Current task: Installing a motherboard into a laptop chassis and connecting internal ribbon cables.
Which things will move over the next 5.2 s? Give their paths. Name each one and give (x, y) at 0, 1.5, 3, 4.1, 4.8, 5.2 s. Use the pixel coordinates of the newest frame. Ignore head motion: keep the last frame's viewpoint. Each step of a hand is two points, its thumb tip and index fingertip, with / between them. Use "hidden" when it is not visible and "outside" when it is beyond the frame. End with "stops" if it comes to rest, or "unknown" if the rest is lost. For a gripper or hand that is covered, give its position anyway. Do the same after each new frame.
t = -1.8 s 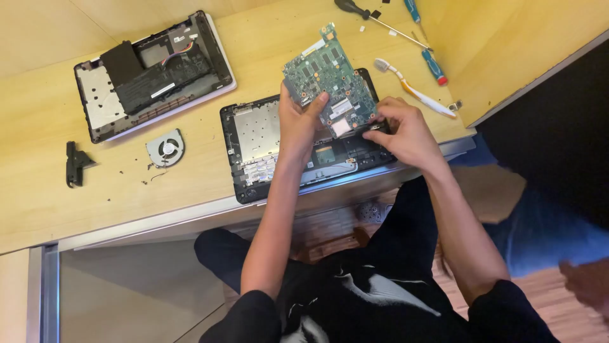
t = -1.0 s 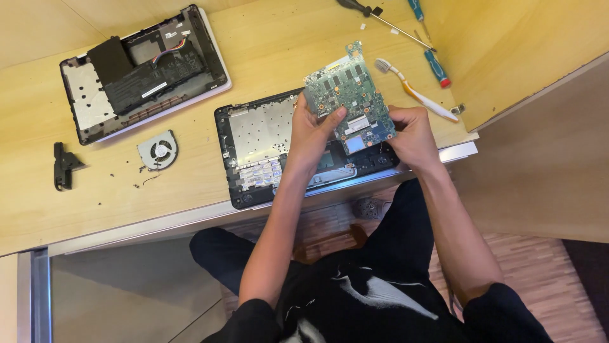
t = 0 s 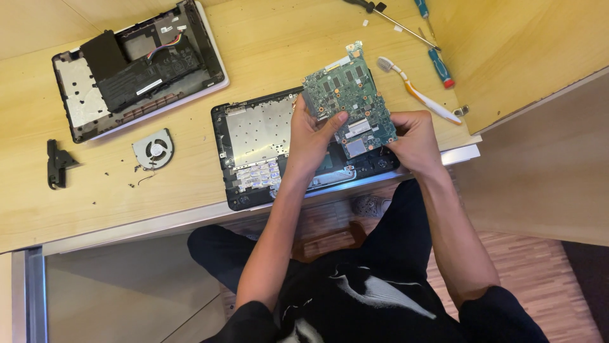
left hand: (348, 115)/(324, 86) (362, 137)/(317, 77) (360, 135)/(316, 76) (364, 140)/(318, 73) (360, 135)/(315, 73) (358, 129)/(320, 76)
right hand: (356, 133)/(366, 133) (364, 130)/(379, 109) (365, 128)/(381, 111) (366, 129)/(381, 113) (368, 132)/(378, 110) (365, 132)/(377, 106)

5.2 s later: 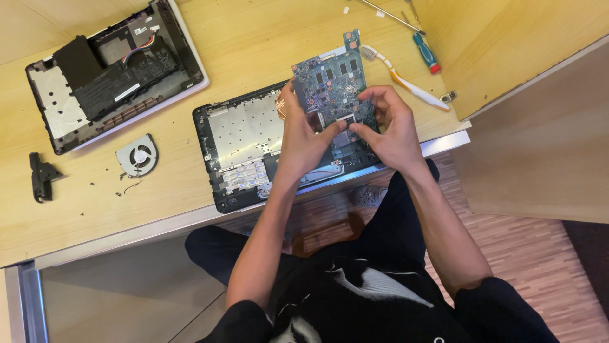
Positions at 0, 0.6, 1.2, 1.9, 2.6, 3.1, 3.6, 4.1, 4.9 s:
left hand: (342, 123)/(300, 70) (343, 125)/(302, 77) (348, 134)/(291, 69) (347, 126)/(299, 74) (346, 134)/(300, 75) (344, 134)/(300, 74) (343, 132)/(301, 77) (340, 133)/(297, 83) (347, 124)/(315, 84)
right hand: (350, 126)/(361, 99) (352, 129)/(359, 98) (358, 111)/(360, 87) (348, 122)/(355, 99) (351, 129)/(353, 99) (356, 127)/(359, 105) (351, 122)/(354, 95) (351, 128)/(354, 87) (351, 121)/(357, 82)

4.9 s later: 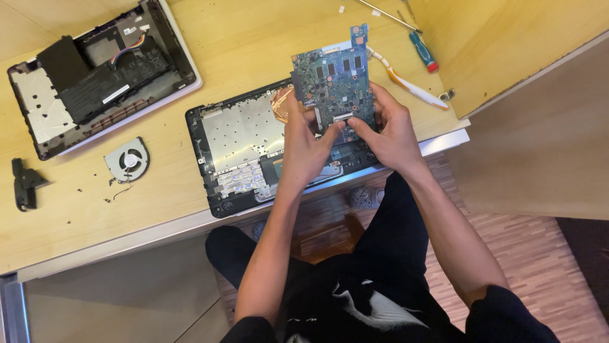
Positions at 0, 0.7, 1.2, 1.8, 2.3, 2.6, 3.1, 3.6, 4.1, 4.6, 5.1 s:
green laptop motherboard: (333, 90) (332, 89) (331, 90) (333, 88) (323, 91) (317, 85) (327, 94) (327, 94) (335, 111) (338, 113) (340, 112)
left hand: (343, 123)/(310, 83) (340, 123)/(305, 77) (337, 129)/(300, 82) (339, 111)/(297, 73) (327, 104)/(281, 61) (318, 102)/(280, 68) (325, 106)/(303, 62) (324, 116)/(314, 85) (337, 160)/(332, 119) (334, 163)/(345, 121) (340, 164)/(347, 122)
right hand: (348, 120)/(353, 79) (345, 118)/(352, 81) (347, 122)/(358, 75) (362, 99)/(362, 65) (383, 105)/(377, 100) (370, 126)/(369, 96) (367, 133)/(366, 121) (365, 126)/(363, 119) (381, 120)/(370, 117) (387, 132)/(373, 123) (372, 145)/(372, 141)

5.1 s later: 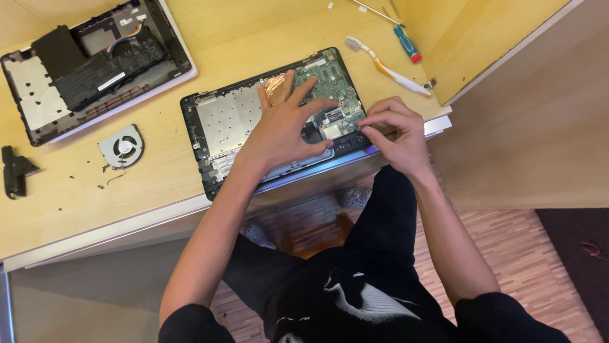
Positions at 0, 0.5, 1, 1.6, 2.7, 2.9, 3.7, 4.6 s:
green laptop motherboard: (329, 97) (329, 92) (330, 90) (328, 93) (331, 86) stops
left hand: (330, 148)/(336, 108) (329, 138)/(336, 98) (330, 131)/(337, 95) (331, 145)/(338, 105) (339, 133)/(352, 107) (337, 133)/(348, 107) (336, 128)/(339, 112) (338, 126)/(342, 109)
right hand: (360, 129)/(360, 125) (360, 131)/(361, 127) (355, 142)/(345, 126) (377, 136)/(376, 123) (371, 119)/(364, 109) (370, 119)/(372, 102) (359, 128)/(359, 121) (366, 128)/(357, 119)

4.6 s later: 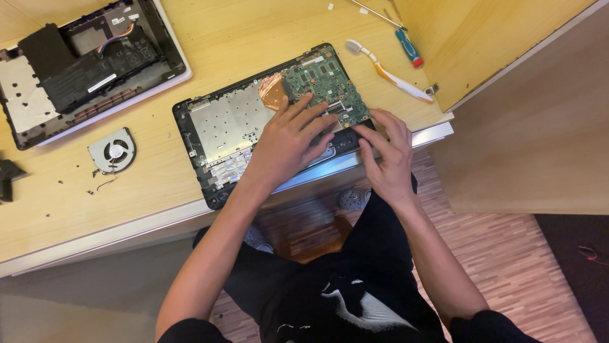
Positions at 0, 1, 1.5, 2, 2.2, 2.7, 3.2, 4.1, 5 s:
left hand: (334, 136)/(338, 118) (328, 143)/(332, 129) (338, 141)/(338, 132) (343, 138)/(345, 125) (343, 138)/(345, 126) (333, 133)/(354, 115) (335, 135)/(346, 112) (333, 134)/(340, 116) (332, 132)/(340, 116)
right hand: (363, 138)/(353, 128) (358, 131)/(353, 126) (356, 121)/(354, 115) (354, 117)/(349, 114) (367, 107)/(362, 106) (362, 120)/(358, 111) (352, 124)/(350, 120) stops

